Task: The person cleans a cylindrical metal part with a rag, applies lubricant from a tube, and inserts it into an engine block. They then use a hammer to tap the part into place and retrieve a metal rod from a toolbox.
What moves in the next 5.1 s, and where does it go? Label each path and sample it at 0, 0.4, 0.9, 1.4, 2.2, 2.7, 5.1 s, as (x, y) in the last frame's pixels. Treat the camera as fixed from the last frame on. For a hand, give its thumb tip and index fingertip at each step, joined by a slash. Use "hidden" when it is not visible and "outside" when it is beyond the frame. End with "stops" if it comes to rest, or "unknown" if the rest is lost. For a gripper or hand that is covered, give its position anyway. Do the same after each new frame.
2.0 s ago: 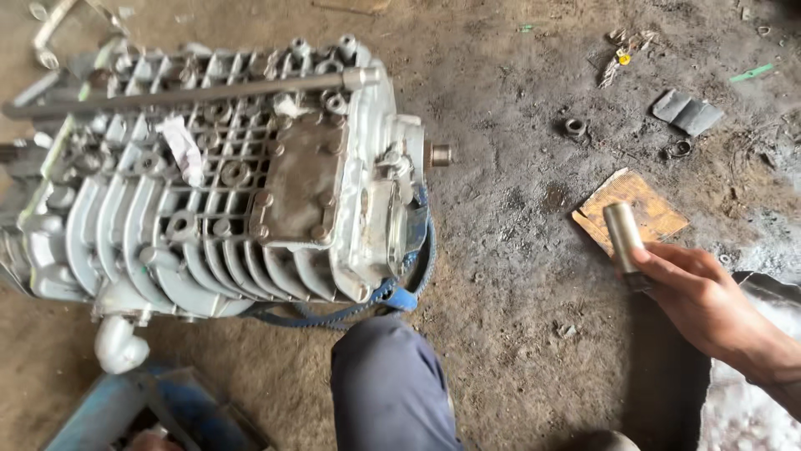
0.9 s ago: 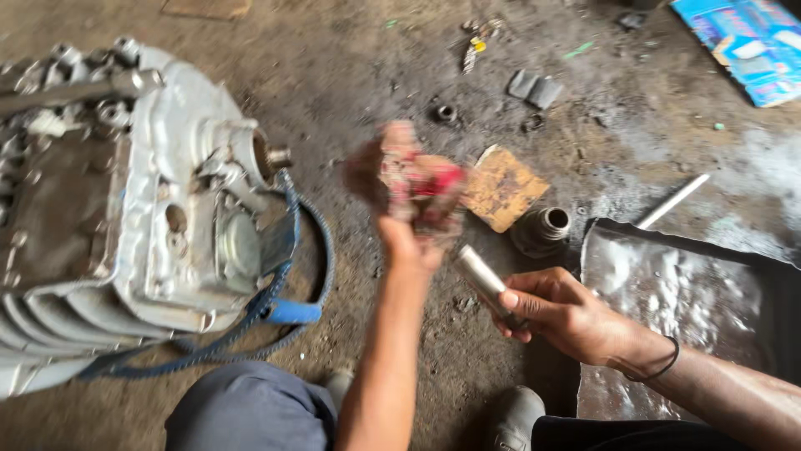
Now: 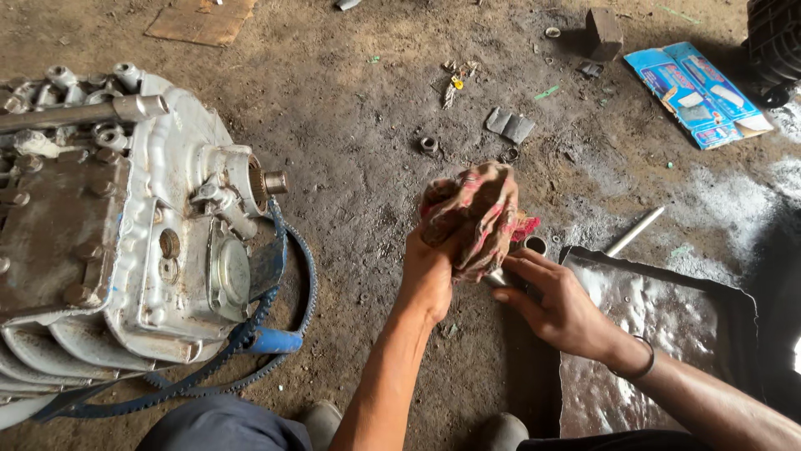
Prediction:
cylindrical steel pin: (498, 279) (496, 252) (491, 231) (476, 222) (477, 233) (479, 227) (456, 280)
red floral rag: (476, 219) (460, 257) (484, 287) (479, 271) (527, 224) (527, 248) (495, 304)
left hand: (467, 221)/(474, 207) (471, 245)/(455, 249) (463, 251)/(469, 209) (446, 216)/(463, 215) (469, 228)/(480, 222) (458, 215)/(473, 203) (391, 212)/(416, 225)
right hand: (498, 300)/(500, 262) (509, 276)/(493, 261) (499, 265)/(490, 240) (491, 264)/(502, 235) (523, 230)/(524, 230) (508, 275)/(525, 206) (484, 249)/(482, 267)

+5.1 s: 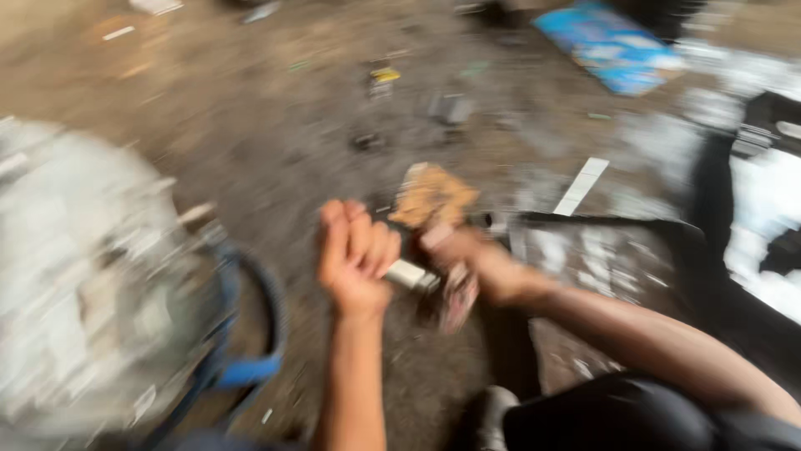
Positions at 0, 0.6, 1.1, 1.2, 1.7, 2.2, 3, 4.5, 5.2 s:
cylindrical steel pin: (403, 272) (389, 267) (378, 267) (382, 263) (446, 164) outside outside outside outside
red floral rag: (451, 286) (422, 254) (460, 316) (463, 330) (473, 290) outside outside outside outside
small white lubricant tube: hidden hidden hidden hidden outside outside outside outside (31, 405)
left hand: (324, 219)/(351, 227) (321, 225)/(351, 224) (278, 231)/(312, 232) (300, 231)/(334, 233) (468, 247)/(405, 204) (156, 427)/(60, 450) outside outside outside
right hand: (429, 235)/(432, 252) (423, 260)/(409, 238) (427, 285)/(404, 253) (420, 294)/(397, 259) (451, 196)/(436, 208) (258, 428)/(222, 390) (226, 447)/outside outside (65, 397)/(58, 371)

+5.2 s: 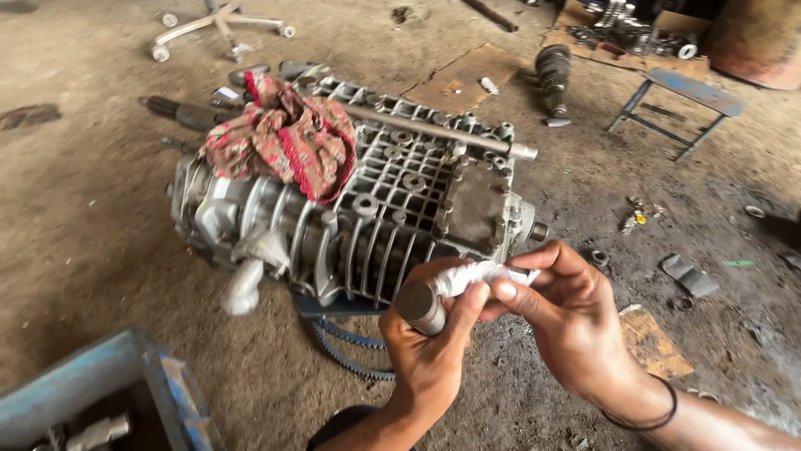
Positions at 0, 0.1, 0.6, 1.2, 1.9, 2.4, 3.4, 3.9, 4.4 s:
cylindrical steel pin: (421, 307) (415, 307) (454, 312) (472, 339) (466, 316) (455, 310) (490, 296) (514, 331) (514, 338)
small white lubricant tube: (482, 276) (478, 277) (494, 302) (514, 274) (511, 252) (496, 256) (669, 253) (652, 304) (604, 309)
left hand: (474, 294)/(467, 269) (471, 288)/(476, 279) (504, 305)/(497, 301) (523, 317)/(525, 303) (507, 300)/(511, 280) (497, 297)/(499, 285) (505, 301)/(503, 309) (542, 352)/(530, 324) (537, 356)/(526, 334)
right hand: (506, 285)/(504, 268) (515, 308)/(500, 292) (518, 342)/(492, 337) (523, 320)/(508, 323) (518, 298)/(495, 300) (508, 295)/(494, 306) (710, 269)/(688, 274) (685, 288)/(673, 289) (620, 289)/(604, 286)

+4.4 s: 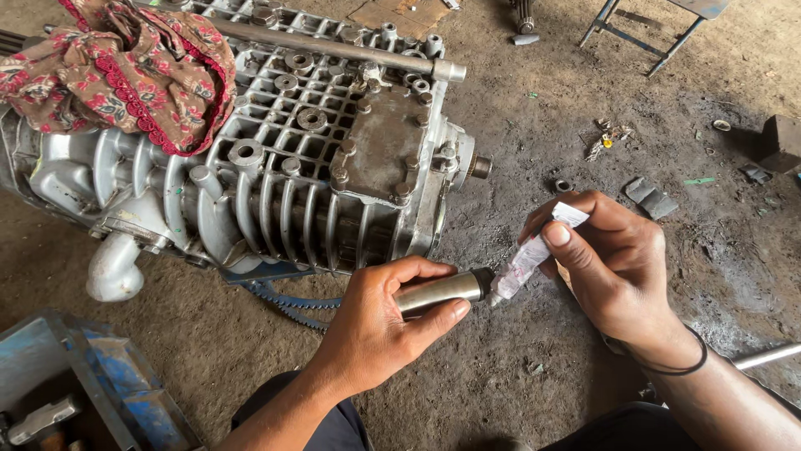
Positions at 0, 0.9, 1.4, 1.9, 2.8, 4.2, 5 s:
small white lubricant tube: (536, 253) (532, 246) (537, 243) (538, 246) (541, 244) (546, 243) (555, 259)
left hand: (464, 310)/(458, 285) (461, 310)/(459, 286) (460, 313)/(454, 290) (457, 306)/(460, 284) (455, 312)/(459, 289) (451, 310)/(463, 299) (449, 301)/(461, 280)
right hand: (553, 230)/(538, 227) (541, 241)/(537, 226) (540, 238)/(531, 229) (542, 237)/(533, 233) (542, 236)/(532, 233) (548, 232)/(538, 225) (552, 251)/(558, 242)

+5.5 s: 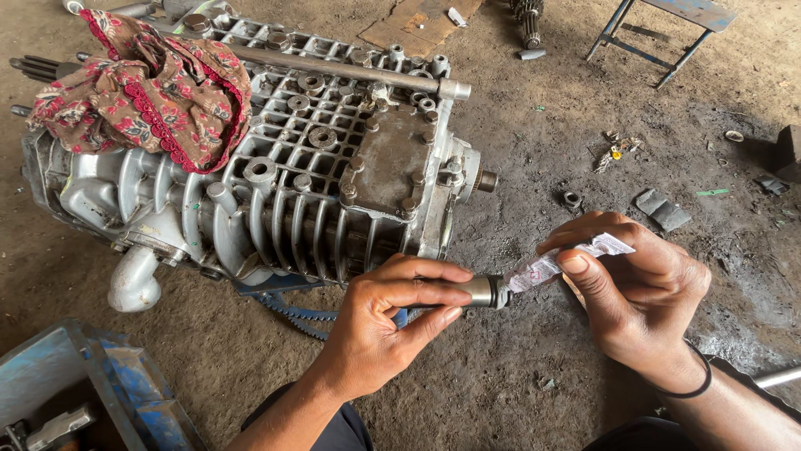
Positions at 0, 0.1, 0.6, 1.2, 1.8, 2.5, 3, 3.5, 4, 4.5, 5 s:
cylindrical steel pin: (456, 292) (457, 294) (462, 293) (467, 297) (465, 298) (466, 299) (466, 309) (462, 304) (462, 302) (458, 287) (463, 284)
small white lubricant tube: (563, 261) (565, 258) (564, 259) (567, 258) (568, 257) (574, 233) (558, 230) (563, 240) (567, 241) (573, 254) (579, 256)
left hand: (457, 315)/(468, 302) (458, 317)/(467, 308) (460, 320)/(467, 311) (465, 329)/(475, 322) (460, 329)/(472, 329) (468, 345)/(475, 344) (473, 366)/(480, 359) (462, 355)/(473, 346) (462, 354)/(473, 345) (458, 339)/(469, 325) (458, 329)/(467, 319)
right hand: (565, 250)/(564, 250) (564, 251)/(564, 249) (564, 248)/(564, 243) (566, 247)/(566, 243) (568, 243)/(570, 249) (583, 218)/(575, 225) (564, 213)/(551, 213) (570, 228)/(556, 227) (571, 228)/(561, 226) (578, 242)/(571, 241) (583, 244)/(577, 244)

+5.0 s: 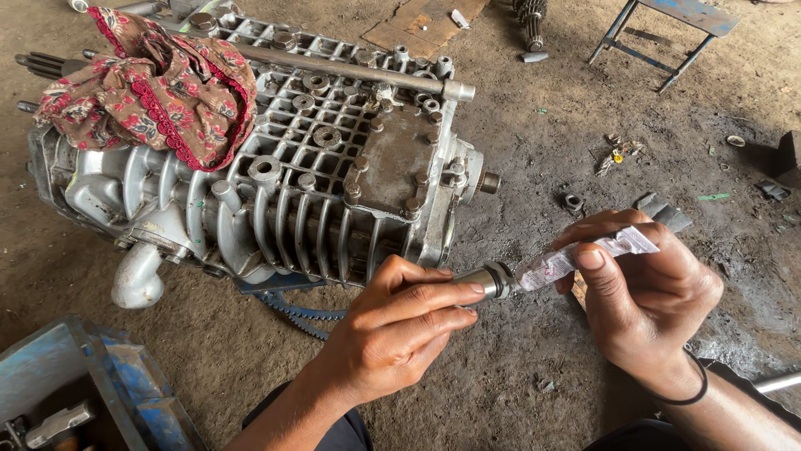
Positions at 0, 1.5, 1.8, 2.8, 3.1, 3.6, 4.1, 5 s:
small white lubricant tube: (582, 258) (586, 267) (583, 273) (579, 269) (579, 274) (594, 275) (607, 278) (603, 292)
left hand: (460, 329)/(470, 319) (461, 309)/(461, 287) (459, 306)/(454, 277) (449, 282)/(456, 263) (452, 277)/(459, 261) (457, 265)/(466, 257) (452, 256)/(466, 248) (446, 251)/(460, 257)
right hand: (587, 246)/(580, 246) (586, 259)/(597, 245) (587, 266)/(594, 250) (577, 259)/(594, 244) (576, 260)/(595, 251) (598, 260)/(620, 246) (613, 271)/(622, 267) (608, 293)/(637, 274)

